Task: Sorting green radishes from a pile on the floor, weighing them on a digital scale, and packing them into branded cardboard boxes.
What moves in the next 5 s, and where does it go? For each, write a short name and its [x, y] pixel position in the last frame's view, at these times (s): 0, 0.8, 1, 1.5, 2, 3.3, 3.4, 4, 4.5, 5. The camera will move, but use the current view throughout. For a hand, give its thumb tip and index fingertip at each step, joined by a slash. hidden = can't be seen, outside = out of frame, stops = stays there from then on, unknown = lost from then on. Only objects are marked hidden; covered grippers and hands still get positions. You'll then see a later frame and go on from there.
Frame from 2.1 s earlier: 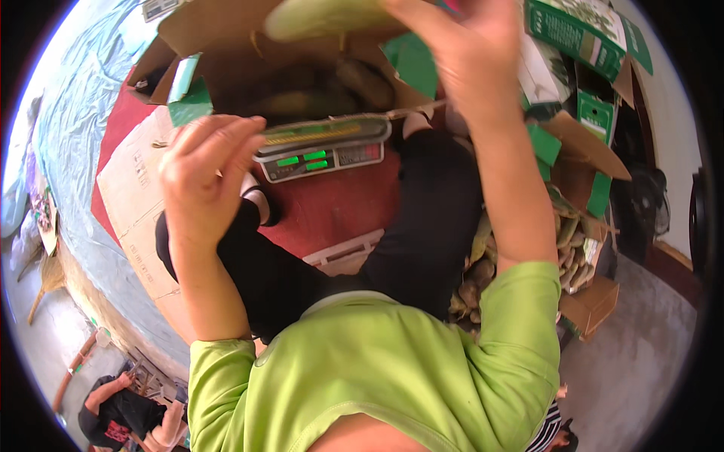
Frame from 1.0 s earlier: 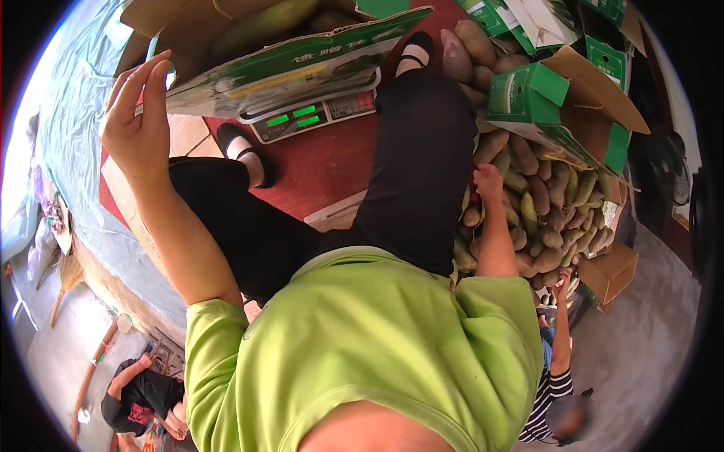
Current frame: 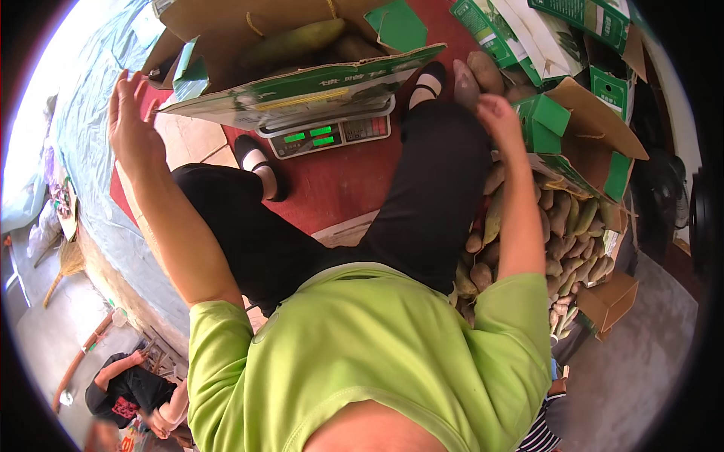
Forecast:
green and white cardboard radish box: [294, 66] [297, 44] [290, 46] [170, 88] [163, 244] [197, 307] [197, 307] hidden hidden hidden
green and white cardboard radish box: [579, 141] [579, 141] [579, 141] [579, 141] [579, 141] [579, 141] [579, 141] [581, 142] [551, 65] [287, 4]
left hand: [122, 81]/[129, 71] [169, 66]/[192, 76] [167, 80]/[194, 82] [109, 160]/[137, 144] [139, 303]/[150, 289] [131, 183]/[135, 169] [194, 123]/[202, 103] [295, 132]/[298, 106] [291, 119]/[290, 93] [281, 111]/[281, 76]
right hand: [478, 106]/[478, 98] [422, 23]/[413, 31] [413, 10]/[403, 28] outside [161, 203]/[174, 175] [463, 21]/[465, 1] [584, 95]/[584, 79] [596, 187]/[602, 183] [594, 92]/[603, 94] [340, 15]/[335, 14]

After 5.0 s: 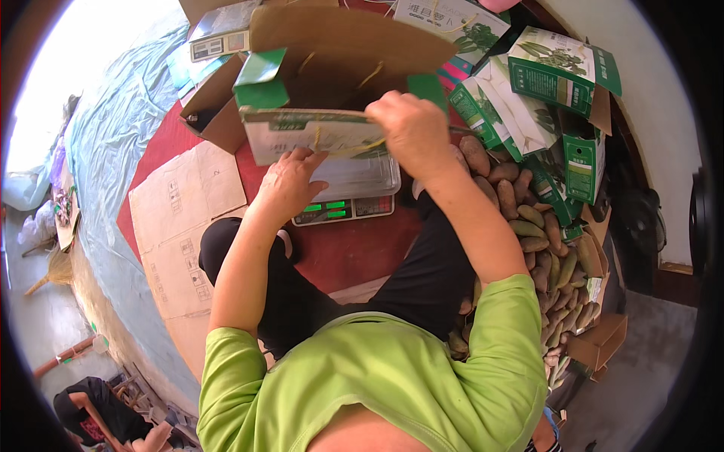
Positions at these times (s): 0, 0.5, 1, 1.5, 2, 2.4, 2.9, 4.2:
green and white cardboard radish box: [337, 96] [303, 120] [321, 134] [340, 145] [330, 146] [333, 136] stops
left hand: [321, 184]/[323, 155] [315, 187]/[319, 163] [278, 157]/[271, 133] [258, 163]/[254, 148] [238, 166]/[241, 138] [245, 170]/[250, 162] [257, 172]/[260, 165] [252, 176]/[258, 169]
right hand: [383, 118]/[379, 116] [394, 135]/[392, 129] [410, 142]/[404, 138] [501, 165]/[502, 157] [467, 245]/[476, 236] [456, 234]/[471, 216] [468, 228]/[473, 218] [461, 255]/[471, 247]

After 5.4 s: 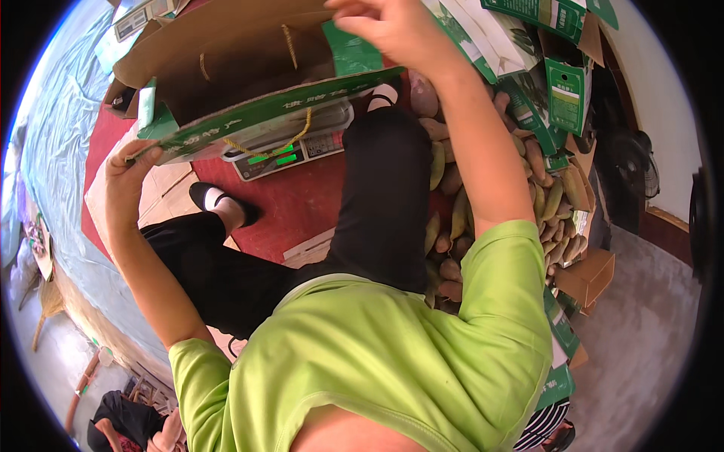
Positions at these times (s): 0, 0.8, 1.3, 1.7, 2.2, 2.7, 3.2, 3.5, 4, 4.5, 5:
green and white cardboard radish box: [255, 85] [259, 79] [251, 74] [249, 68] [250, 77] [255, 86] [256, 86] [251, 85] [251, 74] [248, 74] [245, 77]
thick green radish: [437, 165] [434, 155] [447, 131] [466, 95] [305, 30] hidden hidden hidden hidden hidden hidden
long pinkish-brown radish: hidden hidden hidden hidden hidden [492, 238] [492, 226] [487, 224] [485, 225] [489, 48] [249, 49]
left hand: [156, 151]/[157, 142] [156, 153]/[154, 143] [166, 160]/[170, 146] [171, 159]/[176, 145] [168, 156]/[174, 142] [150, 156]/[153, 143] [151, 153]/[154, 140] [152, 158]/[154, 143] [168, 157]/[172, 142] stops
right hand: [353, 24]/[344, 7] [422, 159]/[438, 140] [424, 167]/[438, 149] [474, 105]/[497, 88] [338, 28]/outside [430, 137]/[432, 131] [482, 218]/[495, 210] [479, 220]/[490, 219] [478, 228]/[492, 213] [508, 80]/[546, 44] [277, 36]/[280, 2]

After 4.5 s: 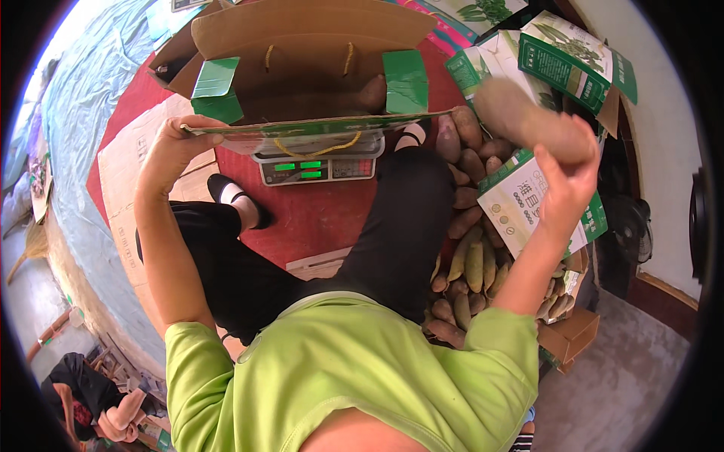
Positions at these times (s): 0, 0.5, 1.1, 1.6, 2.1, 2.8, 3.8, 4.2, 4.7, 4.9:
green and white cardboard radish box: [311, 85] [307, 87] [308, 95] [309, 94] [308, 95] [315, 87] [307, 98] [297, 93] [305, 86] [310, 84]
green and white cardboard radish box: [534, 206] [534, 206] [534, 206] [534, 206] [534, 206] [534, 206] [534, 206] [534, 206] [556, 204] [555, 202]
long pinkish-brown radish: [532, 122] [340, 66] hidden hidden hidden [315, 116] hidden hidden hidden hidden
slender green radish: [435, 271] [435, 271] [435, 271] [435, 271] [431, 270] [458, 201] [315, 97] stops
left hand: [218, 138]/[223, 129] [212, 137]/[219, 126] [204, 138]/[210, 126] [199, 138]/[203, 125] [205, 138]/[210, 127] [220, 139]/[227, 130] [203, 136]/[210, 124] [190, 133]/[195, 122] [195, 135]/[200, 124] [196, 137]/[203, 125]
right hand: [535, 145]/[571, 118] [354, 59]/[363, 29] [443, 237]/[447, 232] [411, 283]/[427, 281] [401, 289]/[408, 295] [459, 228]/[458, 220] [449, 220]/[454, 214] [474, 259]/[474, 258] [572, 174]/[590, 168] [569, 166]/[591, 157]

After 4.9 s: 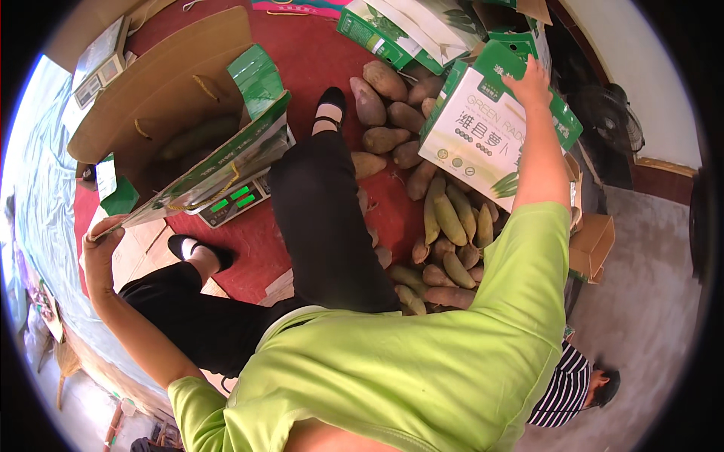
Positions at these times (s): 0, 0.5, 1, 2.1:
green and white cardboard radish box: [496, 124] [495, 142] [461, 153] [543, 354]
right hand: [507, 75]/[528, 54] [489, 135]/[493, 125] [539, 183]/[546, 174] [517, 241]/[522, 232]

